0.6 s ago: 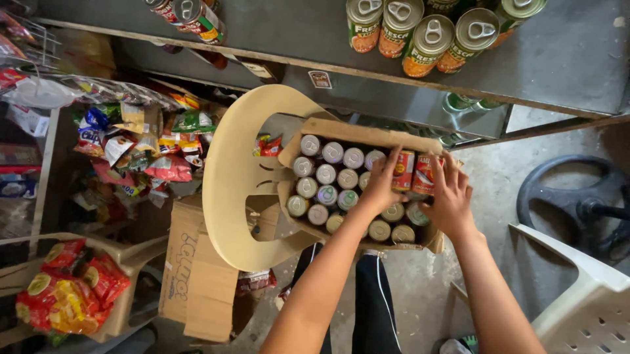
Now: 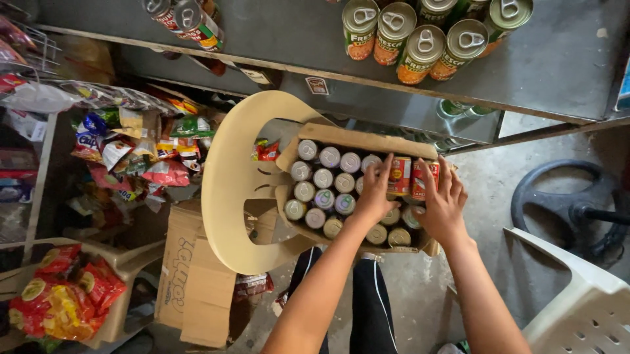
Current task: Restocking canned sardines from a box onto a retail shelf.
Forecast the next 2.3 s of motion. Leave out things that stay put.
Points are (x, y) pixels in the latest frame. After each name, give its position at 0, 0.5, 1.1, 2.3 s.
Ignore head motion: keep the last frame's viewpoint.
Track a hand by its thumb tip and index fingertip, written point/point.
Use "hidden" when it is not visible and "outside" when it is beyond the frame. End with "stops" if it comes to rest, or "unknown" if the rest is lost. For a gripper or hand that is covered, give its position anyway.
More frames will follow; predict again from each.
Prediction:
red sardine can: (399, 175) (383, 190) hidden outside
left hand: (399, 205)/(391, 153) (385, 206)/(383, 175) unknown
right hand: (415, 212)/(423, 163) (397, 216)/(397, 174) unknown

